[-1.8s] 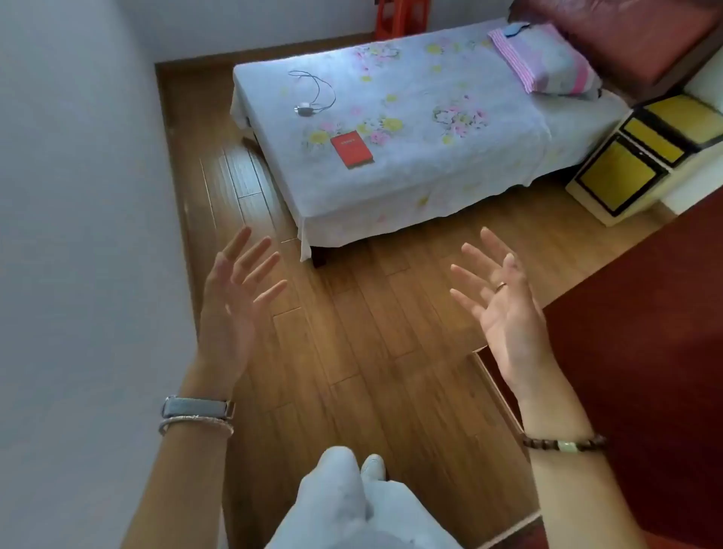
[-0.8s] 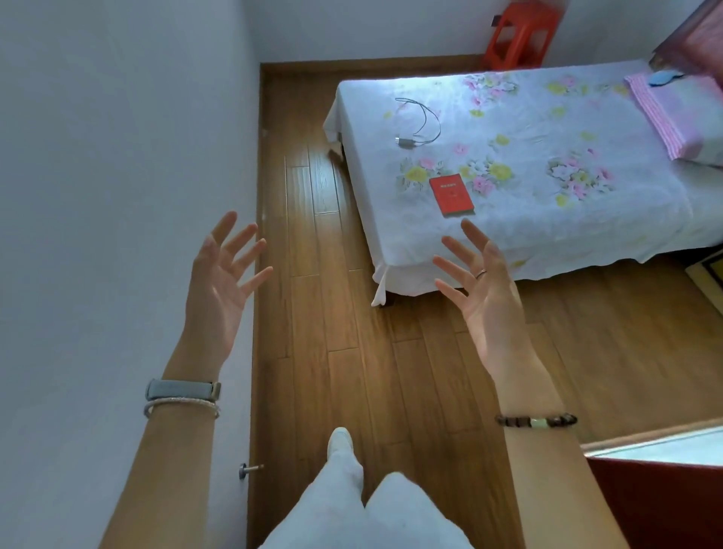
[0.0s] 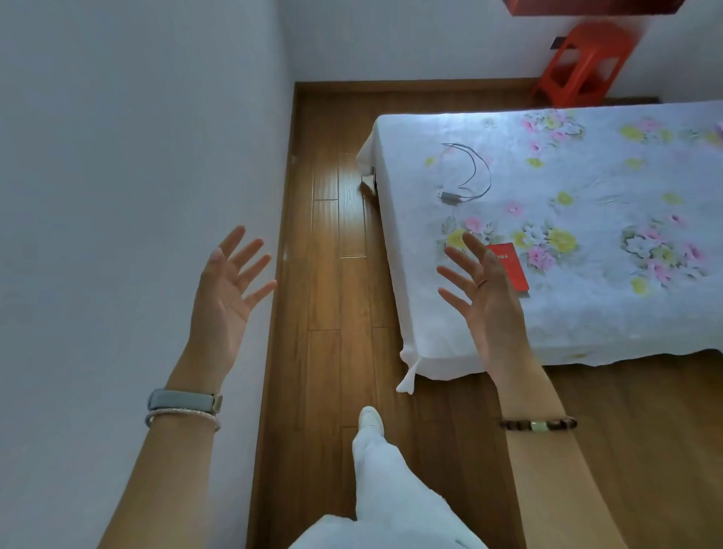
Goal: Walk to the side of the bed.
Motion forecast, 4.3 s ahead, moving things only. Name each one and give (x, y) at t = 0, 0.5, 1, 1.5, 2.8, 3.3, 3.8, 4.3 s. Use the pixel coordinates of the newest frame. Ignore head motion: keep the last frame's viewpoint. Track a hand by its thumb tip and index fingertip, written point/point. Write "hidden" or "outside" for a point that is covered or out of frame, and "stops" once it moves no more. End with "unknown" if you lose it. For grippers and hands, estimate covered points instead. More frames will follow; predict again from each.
left hand: (221, 251)/(246, 227) (241, 149)/(257, 139) (244, 35)/(259, 36) outside outside outside outside outside
right hand: (484, 247)/(459, 233) (436, 133)/(418, 131) (399, 34)/(391, 38) outside outside outside outside outside

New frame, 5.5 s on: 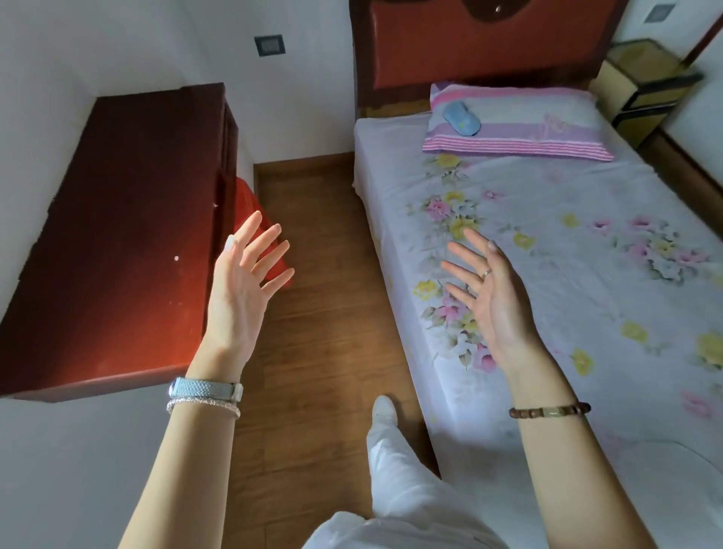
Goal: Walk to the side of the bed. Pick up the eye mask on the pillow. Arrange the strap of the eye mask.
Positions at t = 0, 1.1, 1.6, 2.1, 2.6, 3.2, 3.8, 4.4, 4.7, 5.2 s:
blue and black eye mask: (461, 119) (461, 119) (461, 119) (461, 119) (461, 119) (461, 119) (459, 118) (469, 68) (478, 18) outside
left hand: (238, 237)/(262, 214) (275, 28)/(292, 34) outside/(306, 11) outside outside (451, 61)/(454, 68) (449, 106)/(451, 108) (452, 68)/(455, 63) (459, 36)/(460, 33) (475, 3)/(481, 10)
right hand: (488, 242)/(464, 227) (425, 72)/(415, 62) (423, 39)/(415, 30) (458, 11)/(451, 8) (487, 25)/(484, 28) (489, 86)/(488, 90) (476, 125)/(476, 129) (486, 72)/(488, 69) (493, 5)/outside outside

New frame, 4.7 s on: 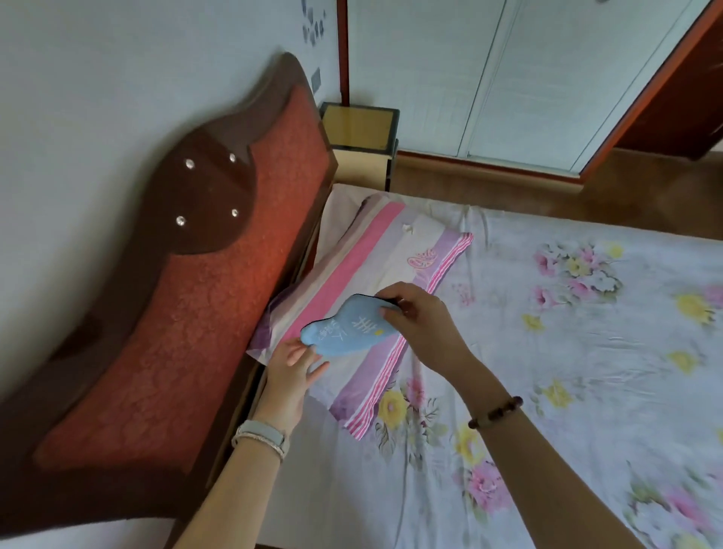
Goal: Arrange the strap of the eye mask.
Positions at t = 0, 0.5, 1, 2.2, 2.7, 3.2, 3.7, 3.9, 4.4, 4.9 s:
blue and black eye mask: (352, 325) (384, 351) (390, 341) (377, 368) (419, 384) (420, 406) (411, 395) (419, 394) (455, 399) (454, 424)
left hand: (315, 345)/(311, 340) (353, 333)/(386, 337) (377, 334)/(364, 299) (386, 382)/(365, 346) (400, 378)/(393, 343) (420, 406)/(408, 370) (395, 375)/(393, 369) (405, 376)/(403, 377) (442, 386)/(432, 370) (425, 387)/(437, 391)
right hand: (386, 310)/(376, 304) (413, 367)/(399, 360) (471, 355)/(456, 339) (430, 322)/(432, 303) (415, 298)/(397, 289) (444, 302)/(437, 272) (433, 380)/(430, 363) (446, 393)/(457, 381) (467, 403)/(475, 390) (457, 436)/(472, 409)

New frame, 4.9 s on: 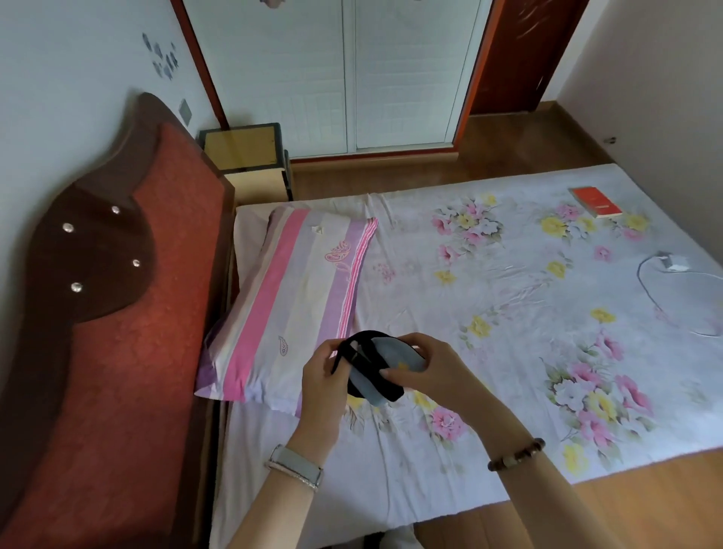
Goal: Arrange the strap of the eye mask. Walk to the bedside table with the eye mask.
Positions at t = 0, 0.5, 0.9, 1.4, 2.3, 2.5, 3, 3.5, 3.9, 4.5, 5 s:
blue and black eye mask: (377, 366) (410, 368) (465, 406) (702, 520) outside outside outside outside outside outside outside
left hand: (350, 348)/(359, 347) (365, 373)/(377, 373) (454, 393)/(468, 388) (703, 514)/(703, 484) outside outside outside outside outside outside outside
right hand: (382, 373)/(389, 349) (417, 382)/(425, 361) (497, 442)/(480, 414) outside outside outside outside outside outside outside outside

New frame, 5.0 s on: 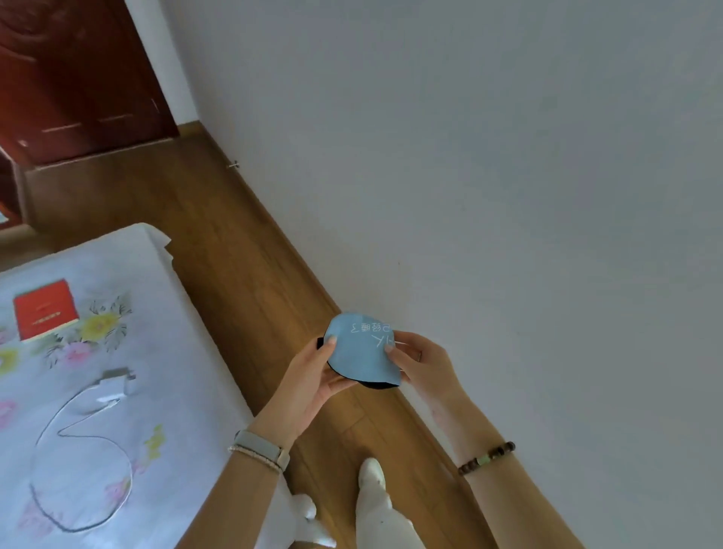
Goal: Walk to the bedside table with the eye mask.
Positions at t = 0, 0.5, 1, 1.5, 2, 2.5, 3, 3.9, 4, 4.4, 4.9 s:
blue and black eye mask: (363, 350) (280, 256) (177, 156) (122, 94) (72, 54) outside outside outside outside outside outside
left hand: (340, 340)/(345, 331) (256, 256)/(260, 254) (152, 158)/(155, 154) (101, 93)/(103, 96) (54, 55)/(59, 56) outside outside outside outside outside outside
right hand: (386, 344)/(384, 336) (299, 242)/(293, 241) (191, 142)/(191, 144) (135, 81)/(135, 85) (82, 40)/(81, 44) outside outside outside outside outside outside

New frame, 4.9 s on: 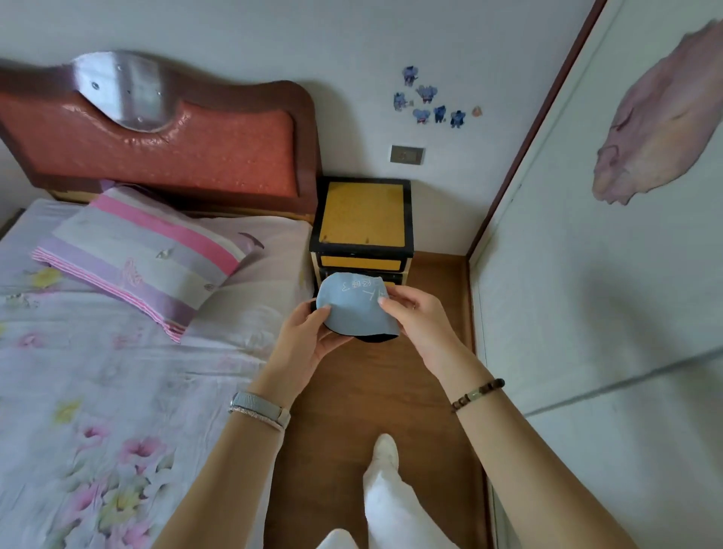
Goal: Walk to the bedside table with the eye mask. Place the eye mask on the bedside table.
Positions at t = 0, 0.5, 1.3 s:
blue and black eye mask: (357, 306) (347, 223) (335, 206)
left hand: (327, 307)/(335, 301) (323, 226)/(325, 224) (321, 213)/(318, 209)
right hand: (382, 299)/(383, 286) (365, 212)/(366, 211) (348, 201)/(349, 196)

